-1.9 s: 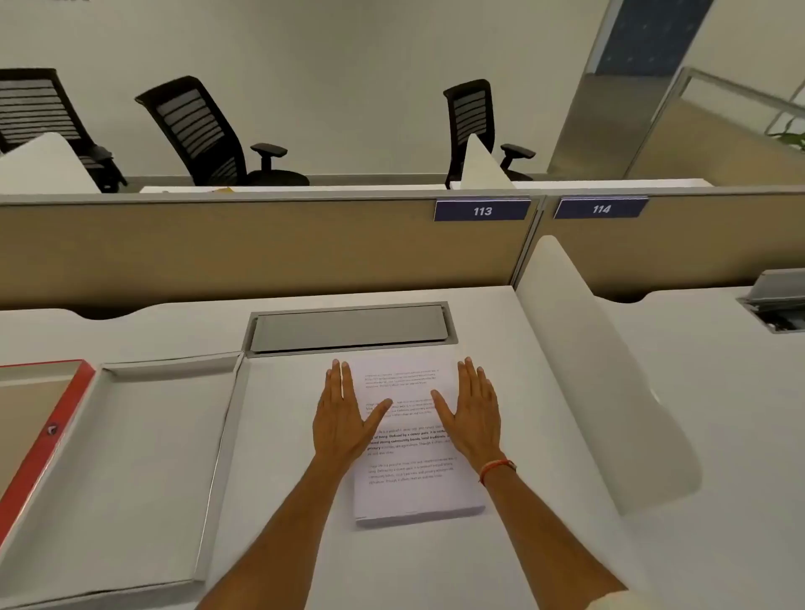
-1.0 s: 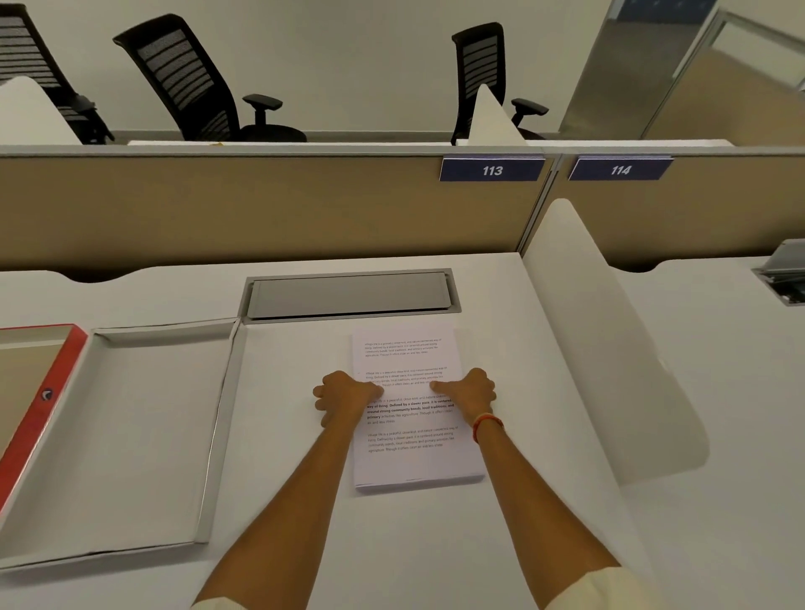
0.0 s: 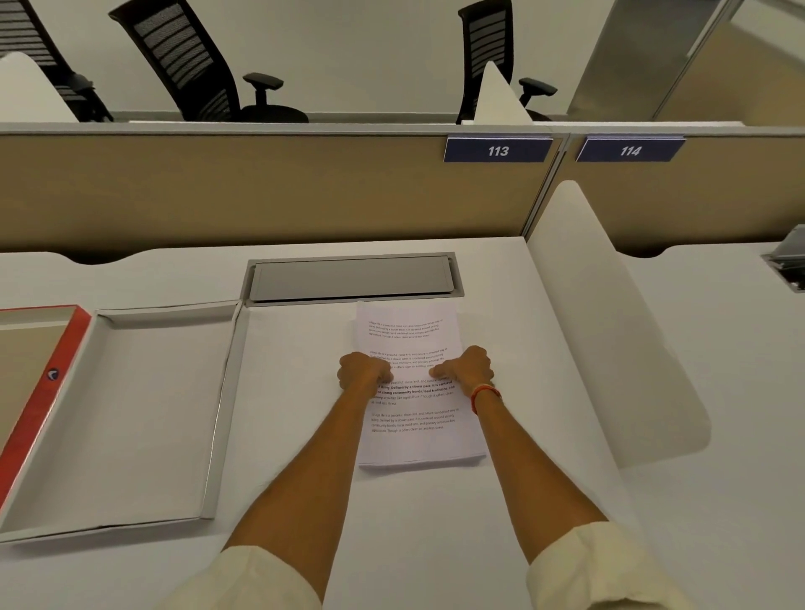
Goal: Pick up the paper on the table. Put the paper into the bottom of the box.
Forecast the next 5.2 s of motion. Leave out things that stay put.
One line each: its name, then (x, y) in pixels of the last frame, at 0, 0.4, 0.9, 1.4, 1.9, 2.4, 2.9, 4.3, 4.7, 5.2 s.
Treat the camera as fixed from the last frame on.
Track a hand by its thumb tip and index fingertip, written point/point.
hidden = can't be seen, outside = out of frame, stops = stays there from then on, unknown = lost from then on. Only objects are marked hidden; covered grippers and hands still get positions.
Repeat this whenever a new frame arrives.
stack of printed paper: (414, 380) (415, 379) (412, 328) (412, 326) (411, 342) (407, 336) (385, 330) (122, 387) (112, 394) (127, 406)
left hand: (398, 380)/(370, 374) (400, 375)/(380, 377) (391, 325)/(371, 311) (384, 326)/(365, 300) (387, 338)/(366, 309) (372, 335)/(362, 315) (339, 302)/(328, 302) (80, 355)/(94, 355) (74, 365)/(79, 367) (92, 381)/(93, 384)
right hand: (427, 371)/(454, 365) (433, 372)/(452, 370) (445, 307)/(459, 304) (448, 312)/(460, 296) (442, 333)/(458, 308) (444, 333)/(456, 315) (423, 298)/(428, 296) (160, 355)/(182, 357) (136, 368)/(170, 366) (164, 387)/(168, 385)

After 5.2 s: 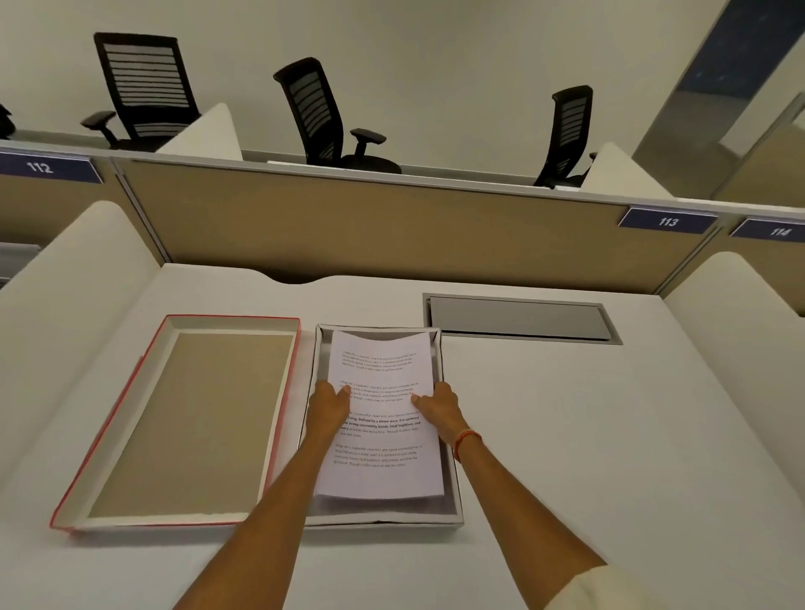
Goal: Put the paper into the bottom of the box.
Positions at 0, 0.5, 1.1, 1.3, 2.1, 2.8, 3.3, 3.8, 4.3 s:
left hand: (347, 387)/(336, 390) (344, 396)/(344, 398) (345, 404)/(348, 402) (345, 403)/(348, 401) (338, 408)/(336, 397) (348, 409)/(341, 418) (359, 443)/(371, 442) (348, 449)/(368, 449) (339, 452)/(362, 446)
right hand: (416, 399)/(416, 397) (417, 399)/(416, 399) (423, 402)/(426, 395) (424, 405)/(426, 395) (432, 408)/(429, 398) (406, 346)/(403, 348) (385, 331)/(385, 340) (376, 333)/(378, 335) (375, 340)/(380, 340)

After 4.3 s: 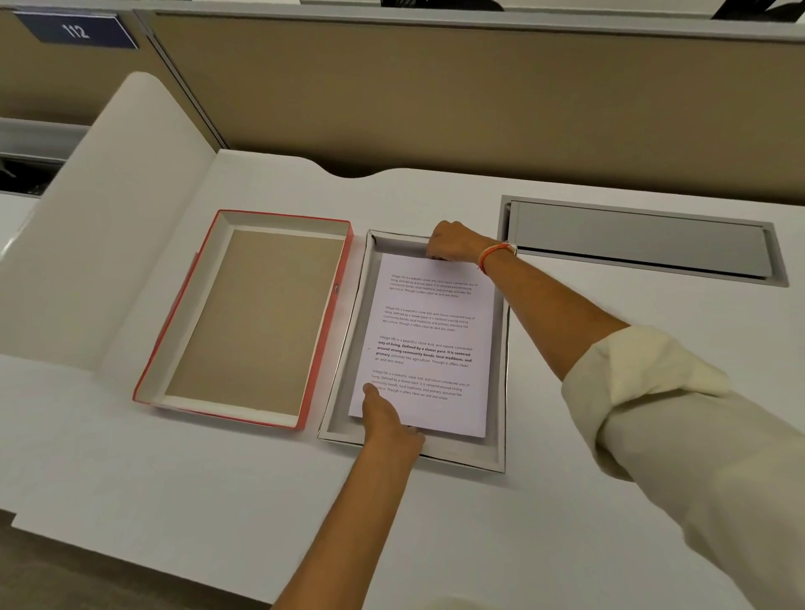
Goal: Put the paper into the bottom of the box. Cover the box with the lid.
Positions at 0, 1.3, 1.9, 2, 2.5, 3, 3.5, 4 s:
red-edged box lid: (253, 316) (253, 316) (253, 316) (256, 320) (246, 309) (244, 301) (275, 309) (306, 305)
left hand: (375, 380)/(403, 375) (219, 341)/(212, 333) (164, 352)/(159, 359) (161, 351)/(162, 359) (124, 315)/(127, 314) (146, 310)/(139, 284) (219, 310)/(191, 286) (266, 292)/(249, 276)
right hand: (433, 254)/(439, 253) (356, 263)/(350, 261) (314, 354)/(321, 344) (306, 366)/(322, 354) (312, 376)/(307, 355) (262, 264)/(296, 248) (184, 182)/(233, 193) (278, 210)/(316, 166)

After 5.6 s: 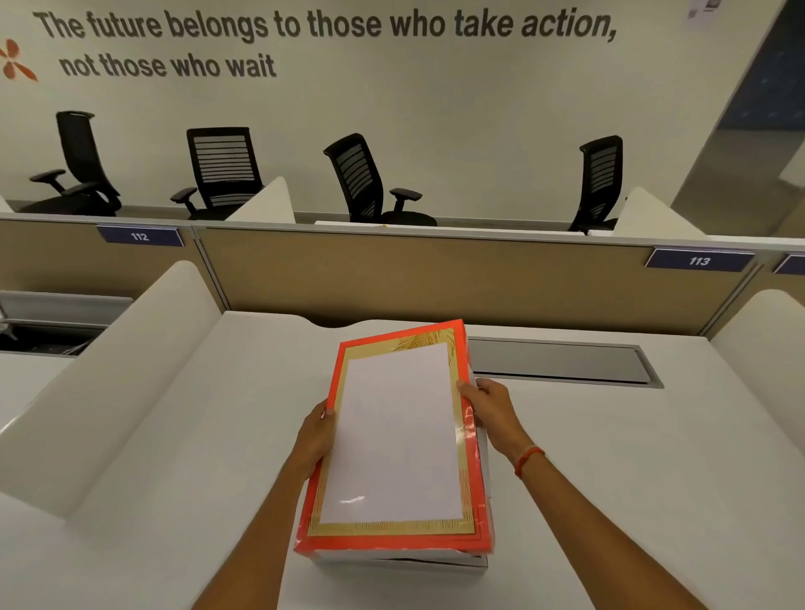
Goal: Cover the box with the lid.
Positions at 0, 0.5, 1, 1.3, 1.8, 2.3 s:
red-edged box lid: (395, 434) (402, 447) (404, 452) stops
left hand: (334, 402)/(334, 401) (343, 412)/(341, 406) (345, 414)/(340, 408) (346, 412)/(340, 407) (347, 423)/(342, 398) (361, 425)/(346, 400)
right hand: (460, 380)/(459, 388) (465, 404)/(469, 420) (464, 414)/(469, 412) (461, 416)/(462, 418) (460, 428)/(462, 394) (441, 430)/(463, 398)

